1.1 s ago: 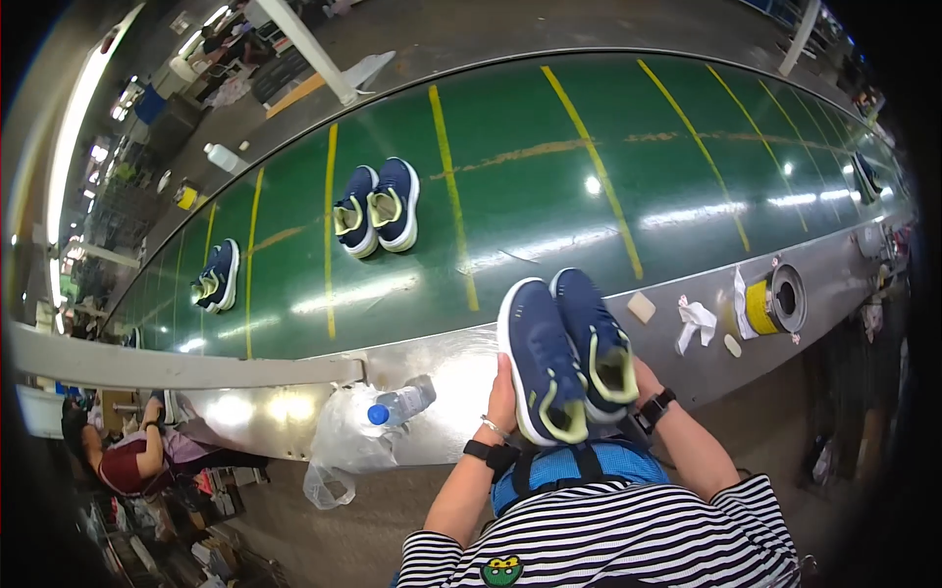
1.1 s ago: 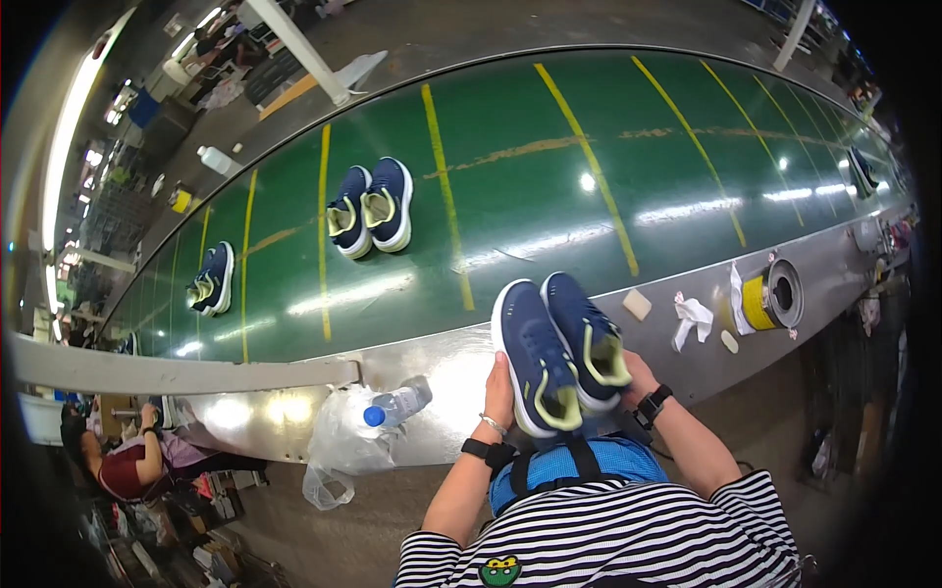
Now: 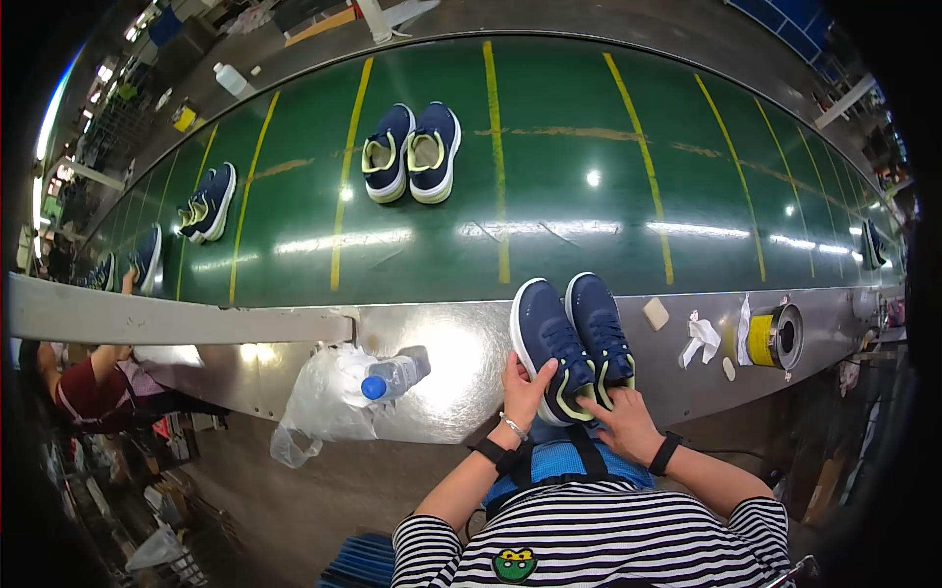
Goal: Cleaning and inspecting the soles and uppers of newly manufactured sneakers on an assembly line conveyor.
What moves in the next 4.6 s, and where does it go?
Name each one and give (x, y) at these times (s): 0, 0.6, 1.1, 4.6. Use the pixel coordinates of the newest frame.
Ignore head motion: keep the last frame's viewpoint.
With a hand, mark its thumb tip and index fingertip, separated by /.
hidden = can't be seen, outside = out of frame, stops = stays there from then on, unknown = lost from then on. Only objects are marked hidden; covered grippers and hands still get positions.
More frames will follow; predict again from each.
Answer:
navy sneaker with white sole: (551, 350) (551, 350) (546, 353) (644, 304)
navy sneaker with white sole: (601, 335) (602, 335) (597, 335) (596, 357)
left hand: (551, 361)/(529, 350) (556, 363)/(531, 348) (527, 327)/(526, 324) (490, 294)/(541, 287)
right hand: (600, 431)/(584, 402) (593, 428)/(584, 403) (585, 427)/(578, 408) (674, 355)/(627, 342)

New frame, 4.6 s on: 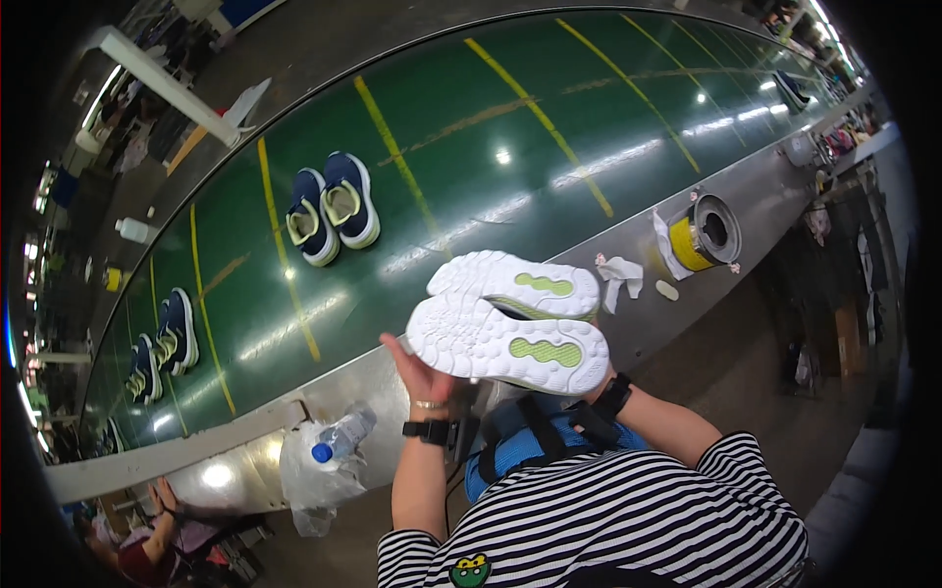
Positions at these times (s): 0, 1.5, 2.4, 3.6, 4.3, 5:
navy sneaker with white sole: (512, 282) (481, 334) stops
navy sneaker with white sole: (508, 345) (535, 337) (553, 365) (442, 408) (457, 434) (420, 386)
white cleaning cloth: (620, 279) (605, 313) hidden (564, 298) (493, 417) (510, 376)
left hand: (383, 333)/(431, 304) (495, 314)/(511, 312) (535, 372)/(524, 326) (437, 386)/(462, 379) (437, 394)/(473, 381) (377, 391)/(422, 367)
right hand: (589, 307)/(537, 316) (619, 317)/(616, 308) (573, 328)/(580, 324) (571, 291)/(566, 286) (482, 400)/(485, 400) (532, 357)/(531, 358)

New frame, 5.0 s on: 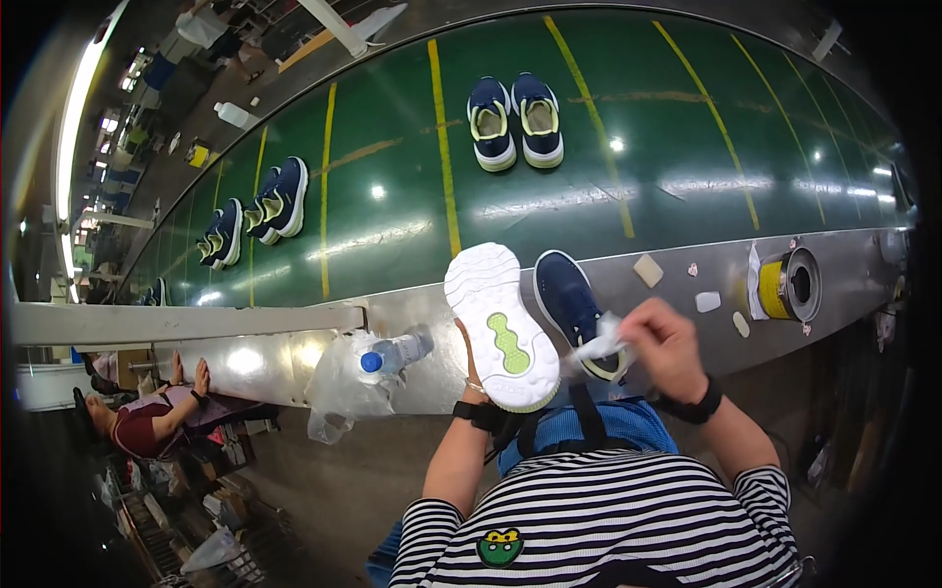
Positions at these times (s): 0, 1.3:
navy sneaker with white sole: (500, 326) (634, 282)
white cleaning cloth: (601, 343) (702, 305)
left hand: (458, 318)/(508, 309) (651, 293)/(632, 287)
right hand: (626, 331)/(624, 332) (684, 357)/(674, 312)

